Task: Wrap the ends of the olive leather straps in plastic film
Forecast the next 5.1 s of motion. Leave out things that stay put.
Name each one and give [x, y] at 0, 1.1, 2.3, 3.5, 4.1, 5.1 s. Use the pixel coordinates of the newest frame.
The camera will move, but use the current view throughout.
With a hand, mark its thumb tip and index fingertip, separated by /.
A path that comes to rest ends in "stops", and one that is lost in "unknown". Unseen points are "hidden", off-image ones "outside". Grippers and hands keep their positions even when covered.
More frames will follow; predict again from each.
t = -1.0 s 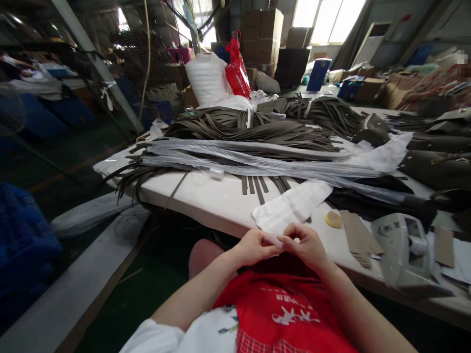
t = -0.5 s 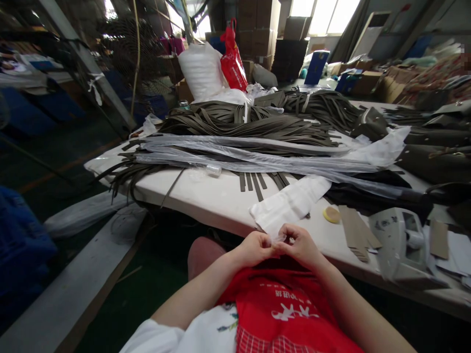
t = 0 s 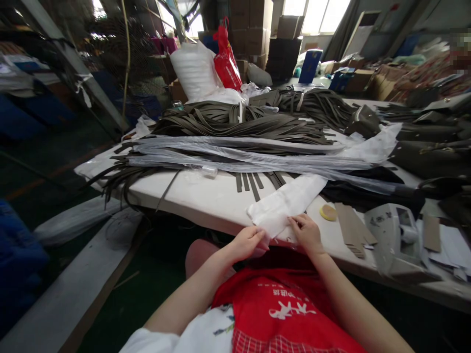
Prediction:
translucent plastic film sleeve: [269, 231] [261, 246] [246, 263] [277, 240] [270, 233] [239, 200]
left hand: [269, 230]/[270, 243] [217, 273]/[213, 294] [260, 245]/[257, 257] [281, 246]/[283, 252] [278, 242]/[274, 243] [239, 199]/[241, 205]
right hand: [289, 219]/[287, 221] [306, 197]/[297, 199] [311, 195]/[305, 195] [274, 230]/[280, 234] [280, 223]/[279, 223] [274, 187]/[273, 188]

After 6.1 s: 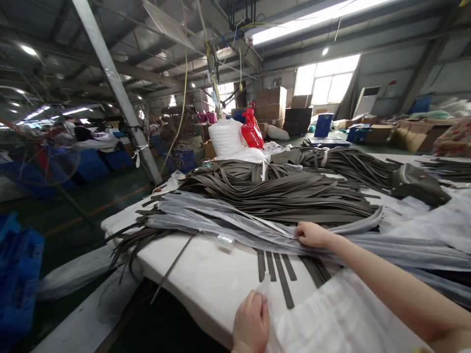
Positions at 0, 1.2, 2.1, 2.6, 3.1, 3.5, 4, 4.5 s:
translucent plastic film sleeve: [265, 297] [266, 295] [265, 293] [266, 299] [271, 303] outside outside outside
pair of olive leather straps: hidden hidden hidden [336, 203] [353, 246] [386, 334] outside outside
left hand: [259, 301]/[264, 308] [259, 301]/[263, 306] [260, 298]/[264, 306] [262, 297]/[264, 304] [265, 301]/[266, 305] outside outside outside
right hand: [298, 236]/[296, 238] [305, 207]/[303, 205] [340, 222]/[343, 221] [398, 224]/[410, 224] unknown

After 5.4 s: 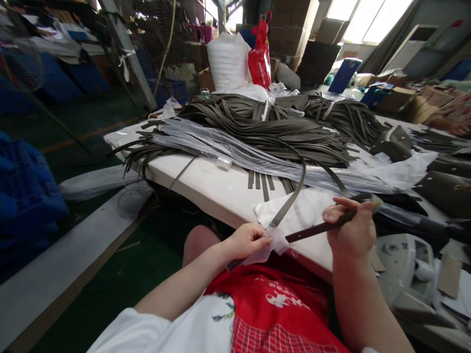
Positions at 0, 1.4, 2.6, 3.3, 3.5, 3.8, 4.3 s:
translucent plastic film sleeve: [265, 247] [263, 242] [269, 236] [265, 238] [263, 241] [268, 231] [266, 230]
pair of olive leather straps: [331, 224] [294, 205] [303, 213] [304, 212] [293, 211] [295, 210] [291, 212]
left hand: [273, 240]/[263, 249] [272, 226]/[273, 229] [275, 220]/[271, 237] [275, 218]/[268, 236] [277, 213]/[273, 233] [271, 216]/[265, 234] [268, 218]/[263, 236]
right hand: [372, 203]/[333, 202] [286, 218]/[285, 209] [327, 185]/[321, 199] [348, 173]/[337, 190] [316, 181]/[309, 195] [327, 175]/[321, 189] [322, 180]/[317, 193]

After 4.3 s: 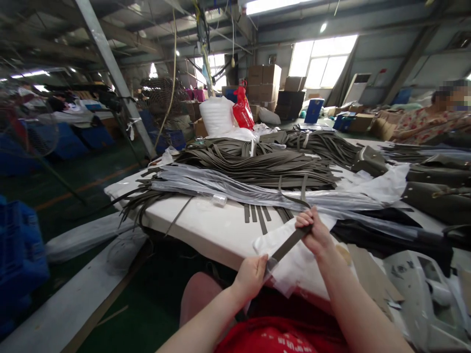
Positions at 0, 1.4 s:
left hand: [267, 254]/[266, 277] [273, 242]/[277, 265]
right hand: [309, 208]/[309, 220] [305, 199]/[301, 213]

